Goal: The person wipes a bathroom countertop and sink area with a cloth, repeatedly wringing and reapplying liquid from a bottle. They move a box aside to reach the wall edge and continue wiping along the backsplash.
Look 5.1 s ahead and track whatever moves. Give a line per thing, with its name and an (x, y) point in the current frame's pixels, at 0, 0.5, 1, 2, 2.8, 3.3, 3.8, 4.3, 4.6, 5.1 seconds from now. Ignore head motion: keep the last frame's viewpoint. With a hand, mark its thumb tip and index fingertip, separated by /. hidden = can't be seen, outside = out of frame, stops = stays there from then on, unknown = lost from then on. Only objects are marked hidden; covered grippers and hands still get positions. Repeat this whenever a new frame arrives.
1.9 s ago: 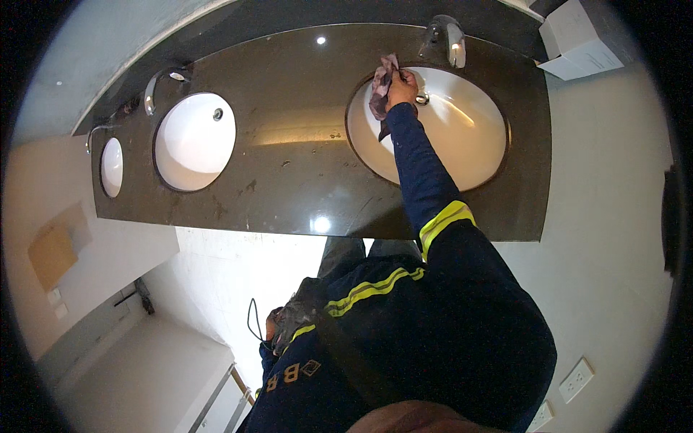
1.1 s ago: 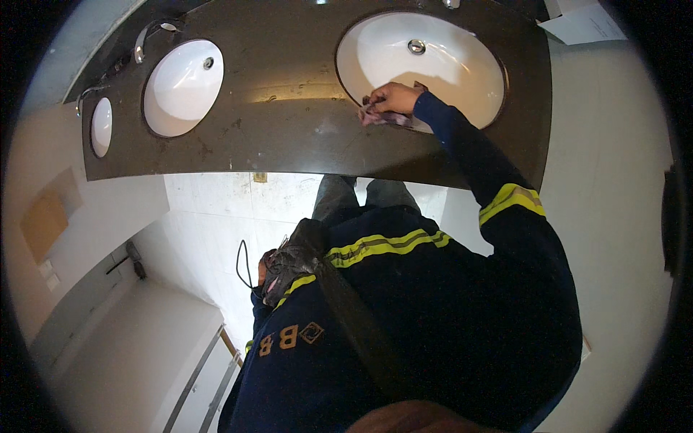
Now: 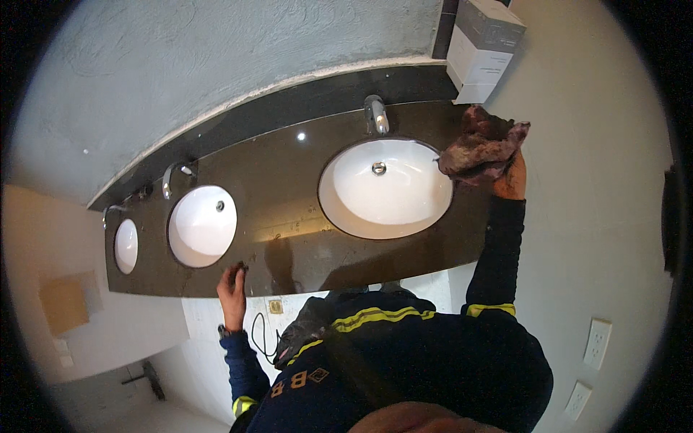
stained purple cloth: (480, 146) (506, 203) (483, 210) (460, 102) (451, 120) (416, 104) (448, 117) (380, 95) (442, 108) (453, 110)
grey and white cardboard box: (482, 52) (482, 52) (471, 51) hidden (201, 148) (211, 184) (231, 162) (228, 166) (221, 172) (211, 167)
left hand: (242, 271)/(242, 265) (471, 39)/outside (493, 35)/outside unknown
right hand: (514, 136)/(499, 126) (540, 194)/(527, 179) (506, 196)/(496, 189) (465, 90)/(480, 80) (451, 78)/(465, 71) (434, 88)/(440, 78) (461, 103)/(467, 93) (386, 95)/(387, 77) (463, 90)/(468, 87) (466, 80)/(483, 78)

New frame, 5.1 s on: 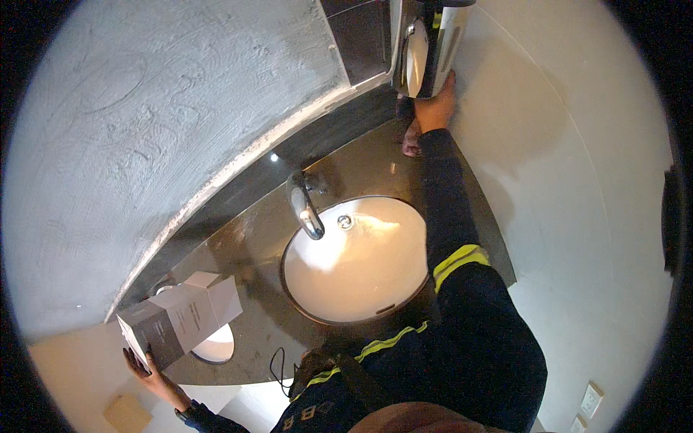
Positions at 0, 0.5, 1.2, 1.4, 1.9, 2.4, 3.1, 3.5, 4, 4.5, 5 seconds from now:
stained purple cloth: (410, 132) (356, 106) (388, 86) (330, 118) (361, 132) (357, 130) (343, 142) (312, 128) (233, 206) (332, 127) (314, 129)
grey and white cardboard box: (181, 320) (184, 341) (195, 381) (192, 369) (195, 375) (198, 377) (194, 377) (197, 382) stops
left hand: (143, 354)/(126, 350) (153, 373)/(136, 370) (164, 414)/(147, 410) (161, 404)/(144, 398) (163, 409)/(145, 404) (166, 409)/(147, 403) (165, 410)/(146, 403) (170, 412)/(153, 406) (170, 413)/(153, 409) stops
right hand: (416, 80)/(441, 67) (363, 102)/(365, 88) (396, 88)/(397, 78) (340, 111)/(336, 96) (362, 100)/(361, 85) (355, 98)/(357, 84) (347, 103)/(345, 93) (314, 119)/(312, 111) (216, 185)/(219, 181) (334, 105)/(328, 92) (313, 122)/(311, 109)

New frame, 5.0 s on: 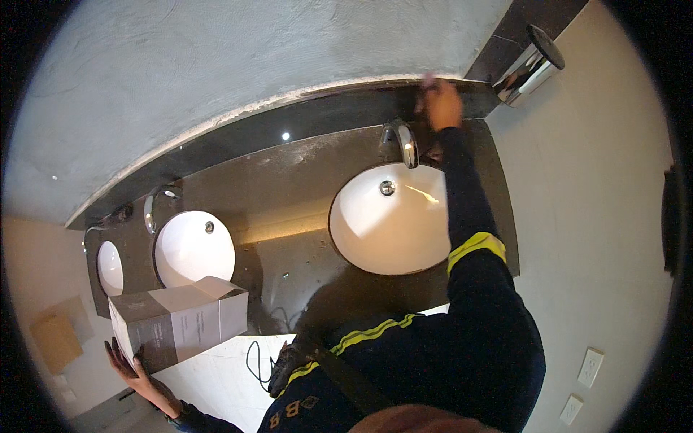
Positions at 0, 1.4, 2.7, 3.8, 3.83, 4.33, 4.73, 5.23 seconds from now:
stained purple cloth: (426, 95) (405, 100) (315, 102) (325, 115) (320, 113) (198, 159) (269, 117) (256, 123)
grey and white cardboard box: (179, 323) (180, 325) (180, 330) (172, 369) (170, 368) (130, 338) (128, 332) (124, 329)
left hand: (131, 355)/(106, 343) (135, 361)/(110, 350) (146, 363)/(122, 354) (147, 401)/(129, 400) (144, 401)/(126, 399) (105, 365)/(91, 362) (99, 355)/(90, 351) (99, 353)/(87, 349)
right hand: (430, 90)/(430, 81) (411, 86)/(405, 72) (322, 99)/(317, 90) (324, 96)/(318, 87) (320, 97)/(313, 88) (197, 132)/(195, 127) (232, 119)/(229, 111) (257, 109)/(253, 99)

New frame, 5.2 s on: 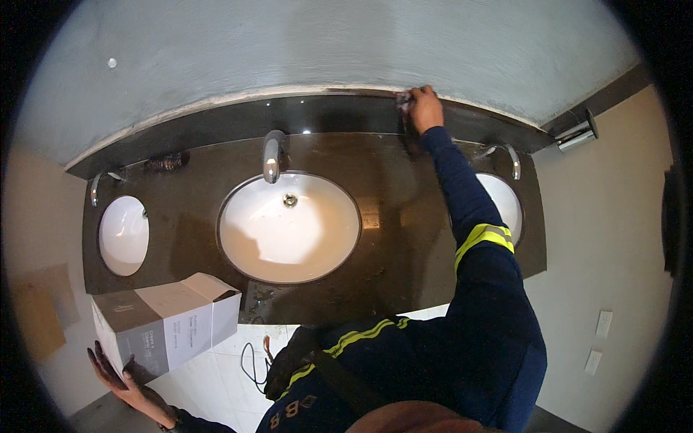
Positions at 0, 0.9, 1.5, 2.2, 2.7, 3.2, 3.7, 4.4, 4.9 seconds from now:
stained purple cloth: (405, 114) (353, 121) (259, 108) (409, 121) (394, 121) (388, 119) (454, 129) (537, 158) (531, 160)
grey and white cardboard box: (167, 327) (161, 337) (164, 333) (159, 327) (155, 328) (154, 324) (172, 310) (442, 267) (414, 214)
left hand: (122, 367)/(88, 351) (125, 380)/(97, 370) (122, 370)/(95, 359) (113, 367)/(90, 354) (108, 368)/(84, 356) (105, 368)/(82, 354) (102, 366)/(62, 333) (519, 358)/(472, 330) (505, 234)/(380, 185)
right hand: (413, 101)/(410, 90) (368, 95)/(363, 88) (271, 101)/(266, 94) (426, 100)/(425, 92) (405, 100)/(407, 90) (401, 100)/(401, 89) (488, 123)/(490, 111) (554, 145)/(556, 144) (551, 146)/(556, 145)

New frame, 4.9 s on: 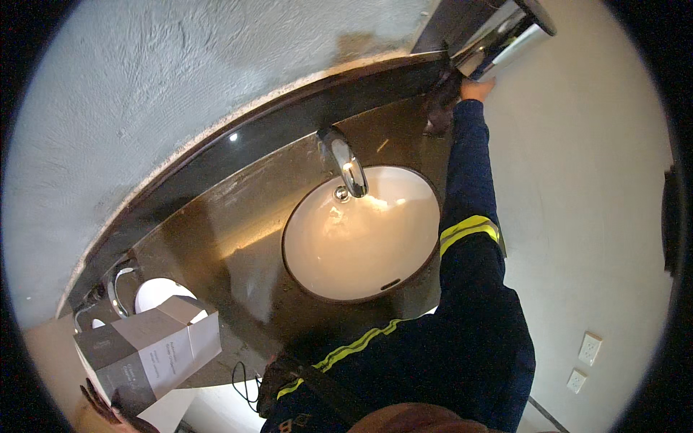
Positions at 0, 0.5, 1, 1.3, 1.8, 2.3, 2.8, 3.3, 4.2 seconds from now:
stained purple cloth: (442, 101) (432, 84) (431, 104) (404, 81) (417, 93) (249, 114) (189, 189) (205, 163) (294, 305)
grey and white cardboard box: (148, 354) (156, 346) (144, 341) (145, 348) (144, 356) (146, 359) (160, 358) (162, 360) (39, 304)
left hand: (115, 411)/(89, 392) (112, 391)/(93, 385) (106, 391)/(81, 372) (107, 389)/(85, 376) (108, 404)/(89, 394) (122, 398)/(103, 386) (145, 395)/(133, 396) (148, 398)/(136, 398) unknown
right hand: (466, 67)/(478, 61) (443, 60)/(446, 57) (453, 56)/(468, 53) (421, 64)/(425, 58) (430, 63)/(433, 52) (256, 116)/(254, 107) (169, 169)/(167, 165) (196, 152)/(190, 148) (299, 295)/(293, 278)

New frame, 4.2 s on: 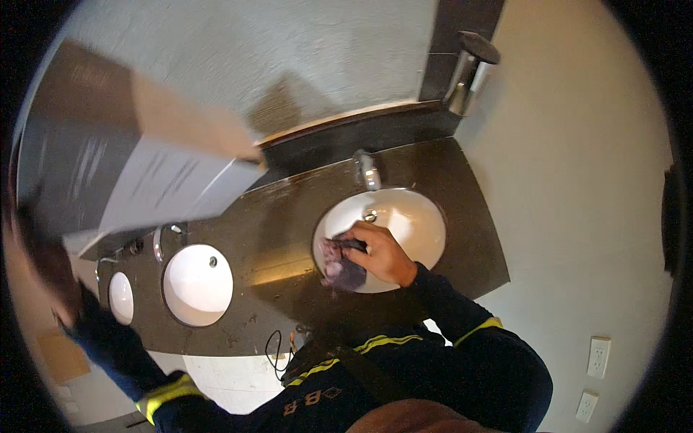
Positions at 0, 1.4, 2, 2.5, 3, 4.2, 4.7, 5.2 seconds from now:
stained purple cloth: (343, 263) (488, 290) (500, 292) (497, 287) (488, 257) outside outside (134, 414)
grey and white cardboard box: (135, 152) (507, 23) (499, 7) (488, 20) (471, 77) stops
right hand: (349, 252)/(345, 239) (495, 293)/(495, 277) (508, 291)/(506, 276) (504, 289)/(503, 274) (503, 235)/(494, 212) outside outside/(159, 430) (121, 347)/(116, 332)

